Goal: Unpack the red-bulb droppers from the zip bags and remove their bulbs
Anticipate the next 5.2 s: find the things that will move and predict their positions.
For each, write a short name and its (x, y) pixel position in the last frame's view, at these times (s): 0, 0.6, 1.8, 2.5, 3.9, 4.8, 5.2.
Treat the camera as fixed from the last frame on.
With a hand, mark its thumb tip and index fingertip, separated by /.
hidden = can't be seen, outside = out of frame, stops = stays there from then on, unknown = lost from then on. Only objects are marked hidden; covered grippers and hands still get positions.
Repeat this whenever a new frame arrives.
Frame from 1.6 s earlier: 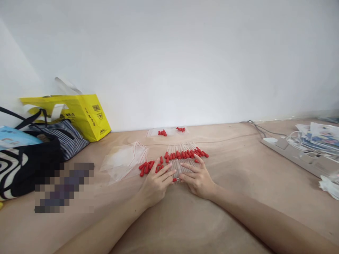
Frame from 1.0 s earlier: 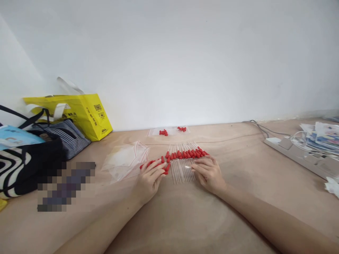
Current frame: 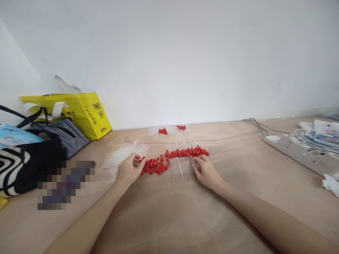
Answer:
red rubber bulb: hidden hidden hidden (174, 175) (175, 177) (147, 158) (144, 158)
glass dropper tube: hidden hidden hidden (182, 174) (182, 177) (195, 158) (193, 164)
right hand: (195, 164)/(191, 161) (196, 164)/(194, 163) (201, 159)/(199, 161) (184, 173)/(180, 172) (186, 175)/(181, 177) (200, 160)/(195, 157) (197, 162)/(192, 162)

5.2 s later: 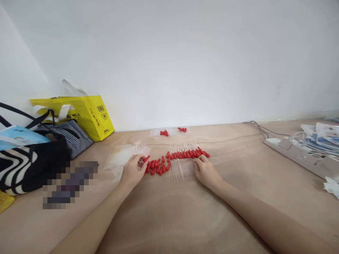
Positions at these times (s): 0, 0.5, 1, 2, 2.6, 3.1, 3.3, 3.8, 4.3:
red rubber bulb: (168, 155) (168, 155) (168, 155) (165, 170) (171, 175) (174, 176) (174, 178) (174, 180) (166, 175)
glass dropper tube: hidden hidden hidden (179, 167) (181, 175) (181, 176) (181, 178) (181, 180) (184, 175)
left hand: (145, 162)/(146, 160) (148, 158)/(147, 159) (164, 152)/(161, 154) (168, 171)/(166, 173) (174, 176)/(173, 174) (174, 177)/(178, 173) (175, 177)/(177, 176) (170, 179)/(176, 182) (165, 176)/(170, 178)
right hand: (198, 164)/(193, 163) (192, 166)/(191, 168) (203, 157)/(200, 162) (189, 171)/(186, 161) (186, 175)/(177, 174) (181, 176)/(178, 174) (183, 176)/(180, 177) (183, 178)/(181, 180) (187, 176)/(184, 178)

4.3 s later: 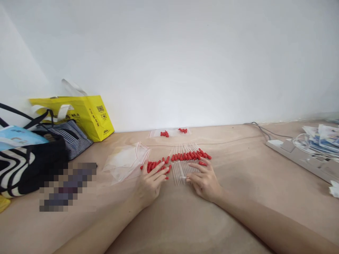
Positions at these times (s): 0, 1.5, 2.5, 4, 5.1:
red rubber bulb: hidden hidden (175, 178) (176, 182) (155, 163)
glass dropper tube: hidden hidden (183, 178) (183, 182) (190, 166)
left hand: (166, 179)/(171, 180) (172, 156)/(167, 159) (175, 178)/(173, 180) (174, 183)/(181, 180) (160, 161)/(159, 158)
right hand: (188, 179)/(186, 180) (188, 175)/(184, 167) (184, 178)/(180, 175) (187, 179)/(182, 182) (195, 169)/(188, 161)

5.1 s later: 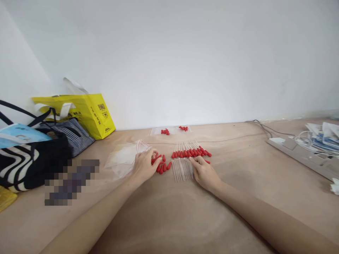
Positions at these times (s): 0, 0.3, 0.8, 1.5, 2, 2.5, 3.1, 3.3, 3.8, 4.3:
red rubber bulb: hidden hidden hidden hidden (171, 170) (174, 173) (175, 173) (176, 174) (165, 168) (152, 157)
glass dropper tube: hidden hidden hidden (178, 144) (181, 166) (182, 172) (183, 173) (183, 174) (187, 167) (191, 162)
left hand: (160, 158)/(159, 155) (162, 153)/(159, 154) (185, 150)/(181, 155) (177, 149)/(174, 156) (168, 173)/(171, 174) (171, 174)/(173, 174) (174, 173)/(177, 172) (173, 174)/(177, 173) (164, 172)/(170, 171) (151, 159)/(152, 157)
right hand: (195, 166)/(188, 159) (196, 165)/(188, 162) (198, 161)/(193, 159) (194, 166)/(195, 164) (186, 173)/(180, 166) (185, 171)/(181, 172) (188, 171)/(180, 174) (189, 172)/(181, 175) (189, 169)/(187, 169) (194, 165)/(186, 161)

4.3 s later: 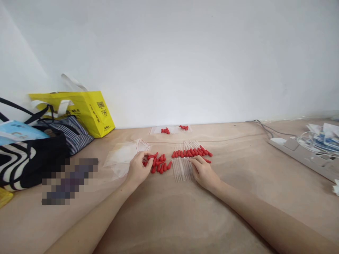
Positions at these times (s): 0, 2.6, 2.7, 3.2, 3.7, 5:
red rubber bulb: hidden (177, 153) (175, 164) (176, 177) (175, 177) (147, 158)
glass dropper tube: hidden (181, 144) (180, 154) (183, 177) (182, 177) (198, 157)
left hand: (151, 158)/(152, 156) (176, 156)/(174, 160) (172, 167)/(171, 170) (173, 179)/(175, 180) (173, 178)/(178, 174) (150, 158)/(146, 154)
right hand: (194, 165)/(186, 161) (200, 162)/(198, 162) (198, 162)/(195, 158) (186, 175)/(182, 175) (183, 177)/(177, 175) (202, 163)/(195, 155)

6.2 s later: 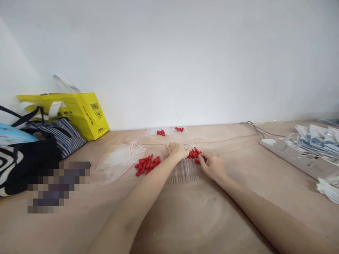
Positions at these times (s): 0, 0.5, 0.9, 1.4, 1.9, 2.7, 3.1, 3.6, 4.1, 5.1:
red rubber bulb: hidden hidden (166, 163) (167, 174) (169, 175) (161, 171) (146, 159) (139, 159) (146, 162) hidden
glass dropper tube: hidden hidden (176, 157) (175, 173) (176, 175) (179, 172) (192, 156) (189, 166) (188, 171) hidden
right hand: (201, 157)/(199, 161) (191, 184)/(190, 165) (190, 167)/(189, 163) (178, 176)/(175, 170) (177, 174)/(174, 173) (182, 173)/(179, 174) (197, 161)/(191, 155) (192, 167)/(186, 164) (189, 166)/(186, 165) (191, 165)/(191, 170)

